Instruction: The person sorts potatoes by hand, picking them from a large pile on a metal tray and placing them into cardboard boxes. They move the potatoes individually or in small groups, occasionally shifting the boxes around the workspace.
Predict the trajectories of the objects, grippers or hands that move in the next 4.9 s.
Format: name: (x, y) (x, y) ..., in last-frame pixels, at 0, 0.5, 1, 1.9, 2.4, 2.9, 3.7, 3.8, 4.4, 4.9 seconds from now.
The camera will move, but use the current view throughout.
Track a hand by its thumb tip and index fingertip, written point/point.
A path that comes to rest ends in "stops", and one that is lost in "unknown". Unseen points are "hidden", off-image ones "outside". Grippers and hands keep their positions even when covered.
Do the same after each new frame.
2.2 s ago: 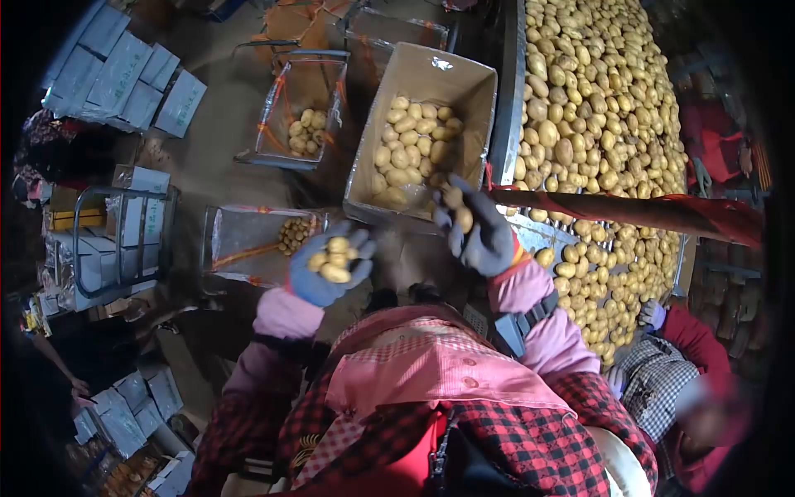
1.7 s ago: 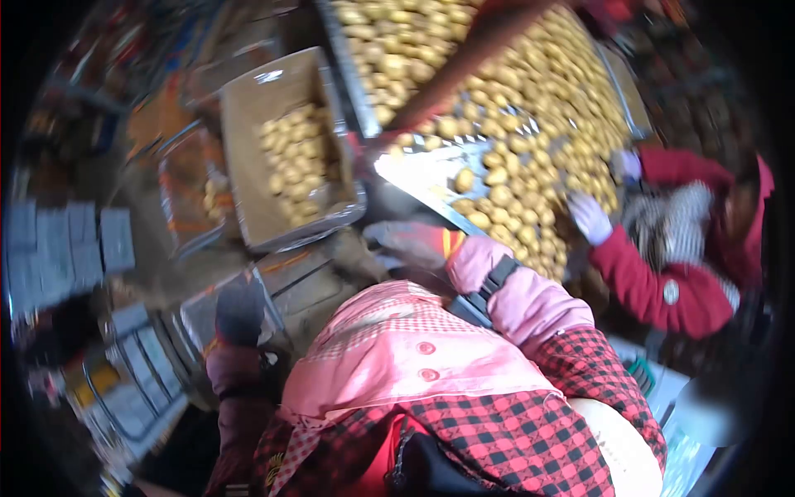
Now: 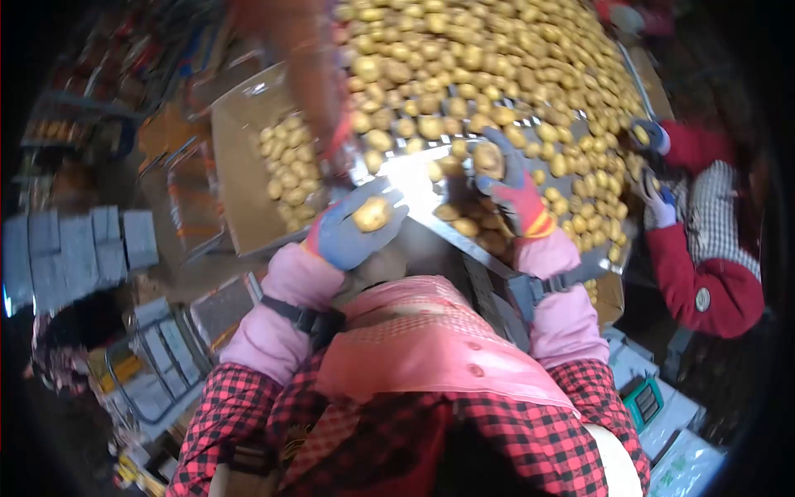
oval yellow potato: (371, 214) (249, 280) (132, 174) hidden hidden hidden hidden hidden hidden hidden
large round potato: (488, 159) (235, 177) hidden hidden hidden hidden hidden hidden hidden hidden
left hand: (393, 216)/(393, 185) (235, 270)/(248, 257) (127, 192)/(141, 174) (453, 201)/(457, 184) (394, 166)/(400, 167) (393, 163)/(400, 164) (393, 163)/(399, 164) (392, 163)/(398, 162) (417, 172)/(422, 167) (451, 207)/(466, 194)
right hand: (478, 180)/(486, 133) (260, 173)/(244, 185) (400, 217)/(385, 218) (528, 305)/(512, 294) (528, 257)/(517, 247) (519, 169)/(521, 150) (509, 175)/(517, 157) (506, 172)/(514, 146) (478, 141)/(491, 120) (517, 196)/(528, 181)

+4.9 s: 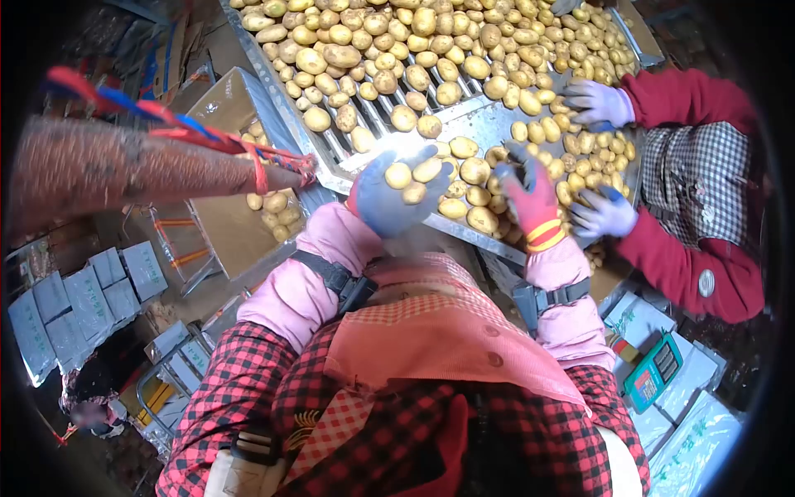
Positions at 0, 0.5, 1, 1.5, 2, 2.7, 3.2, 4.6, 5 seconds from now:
three small yellow potatoes: (412, 178) (245, 328) hidden hidden hidden hidden hidden hidden hidden
yellow potato: hidden hidden (478, 159) (280, 234) hidden hidden hidden hidden hidden
left hand: (424, 199)/(438, 181) (236, 310)/(246, 310) (280, 266)/(304, 265) (275, 206)/(302, 206) (398, 211)/(423, 223) (264, 217)/(286, 211) (471, 207)/(478, 181) (374, 156)/(382, 150) (374, 156)/(382, 152)
right hand: (498, 172)/(510, 151) (469, 272)/(475, 249) (472, 168)/(474, 144) (497, 230)/(512, 221) (477, 212)/(501, 206) (464, 230)/(470, 203) (505, 275)/(509, 257) (519, 219)/(523, 194) (533, 177)/(540, 162)

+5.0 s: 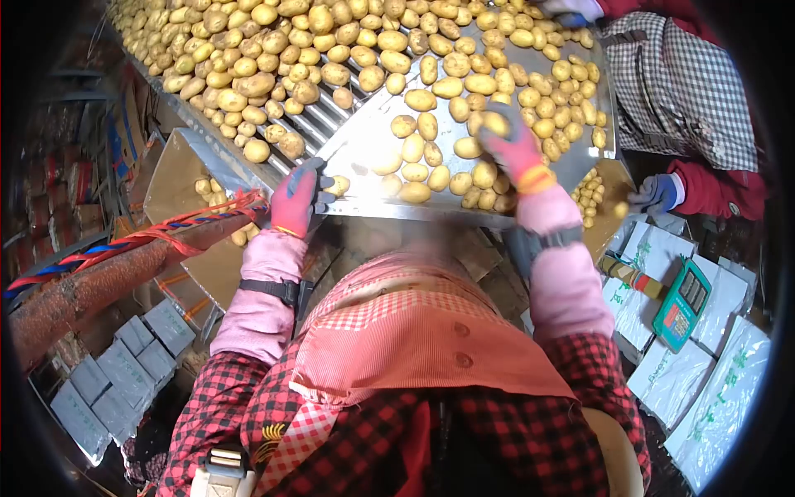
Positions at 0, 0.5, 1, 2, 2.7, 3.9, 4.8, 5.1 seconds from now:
pair of small yellow potatoes: (496, 123) (556, 184) (598, 239) hidden hidden hidden hidden hidden
pair of small yellow potatoes: hidden hidden hidden hidden hidden hidden (299, 133) (335, 173)
left hand: (310, 170)/(320, 162) (351, 149)/(345, 127) (313, 148)/(285, 128) (342, 152)/(337, 134) (312, 155)/(290, 128) (306, 151)/(287, 128) (307, 117)/(316, 103) (339, 169)/(340, 154)
right hand: (483, 135)/(487, 116) (458, 188)/(456, 182) (595, 245)/(607, 233) (464, 196)/(469, 178) (449, 175)/(468, 140) (471, 71)/(456, 34) outside (384, 22)/(364, 1)

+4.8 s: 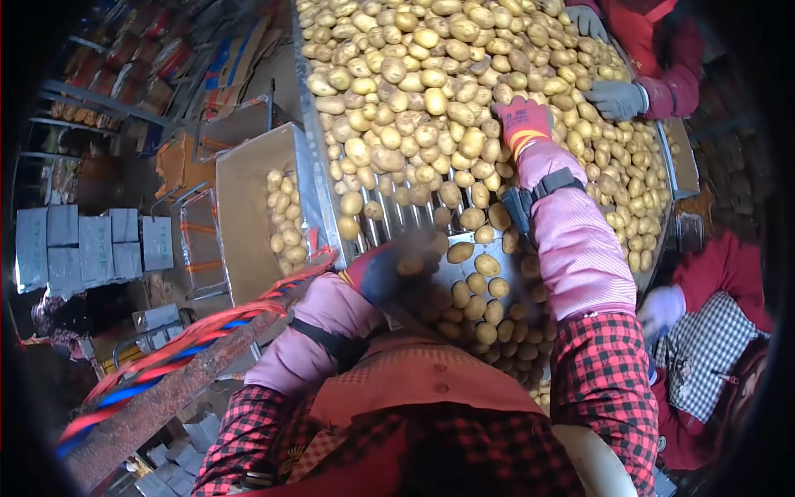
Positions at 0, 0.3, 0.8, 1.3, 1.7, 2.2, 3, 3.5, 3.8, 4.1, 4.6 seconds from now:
pair of small yellow potatoes: (410, 263) (406, 287) (426, 309) (373, 291) (393, 282) (379, 276) (512, 389) hidden hidden hidden hidden
left hand: (426, 262)/(434, 244) (411, 287)/(418, 274) (443, 319)/(467, 282) (385, 291)/(392, 272) (397, 281)/(411, 259) (393, 257)/(420, 254) (484, 397)/(519, 375) (415, 344)/(430, 328) (382, 332)/(394, 313) (360, 332)/(368, 312) (382, 293)/(385, 273)
right hand: (512, 125)/(500, 109) (517, 192)/(516, 159) (447, 286)/(448, 262) (452, 123)/(464, 96) (444, 221)/(441, 194) (450, 157)/(470, 138) (534, 384)/(519, 376) (552, 418)/(553, 402) (453, 286)/(474, 256) (496, 201)/(500, 181) (530, 327)/(538, 312)

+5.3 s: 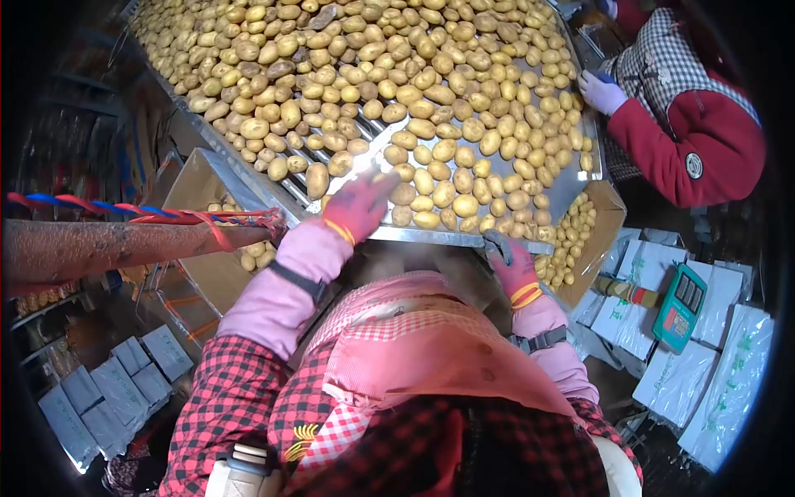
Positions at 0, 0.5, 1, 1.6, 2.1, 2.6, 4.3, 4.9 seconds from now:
handful of small yellow potatoes: hidden hidden hidden (349, 190) (355, 197) (356, 169) (392, 164) (540, 309)
left hand: (383, 204)/(388, 175) (341, 239)/(338, 214) (375, 167)/(386, 156) (366, 185)/(366, 166) (375, 199)/(369, 166) (359, 157)/(377, 147) (374, 131)/(414, 131) (565, 304)/(564, 307)
right hand: (490, 253)/(493, 234) (416, 156)/(413, 117) (414, 153)/(408, 120) (366, 120)/(375, 88) (369, 126)/(365, 97) (371, 136)/(358, 114) (408, 151)/(429, 118) (552, 309)/(559, 302)

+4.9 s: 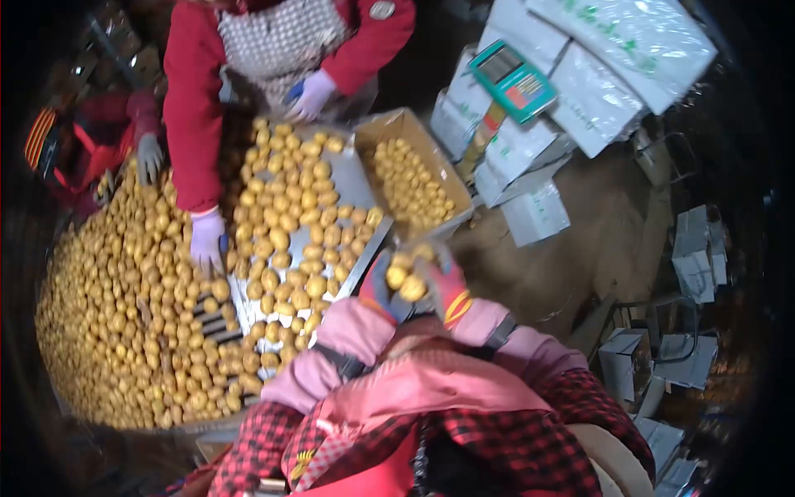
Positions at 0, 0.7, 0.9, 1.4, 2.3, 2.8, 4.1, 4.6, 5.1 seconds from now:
blemished yellow potato: hidden hidden (374, 218) (374, 218) (374, 218) (374, 218) (374, 218) (350, 231) (285, 333)
left hand: (401, 256)/(413, 251) (330, 184)/(349, 181) (301, 242)/(324, 233) (303, 257)/(326, 250) (310, 282)/(329, 283) (309, 286)/(326, 286) (309, 289)/(326, 287) (356, 242)/(329, 210) (296, 396)/(255, 362)
right hand: (417, 259)/(420, 244) (472, 159)/(458, 159) (487, 237)/(481, 241) (489, 281)/(489, 280) (467, 156)/(467, 149) (392, 147)/(394, 140) (396, 145)/(393, 141) (354, 193)/(345, 213) (255, 314)/(277, 339)

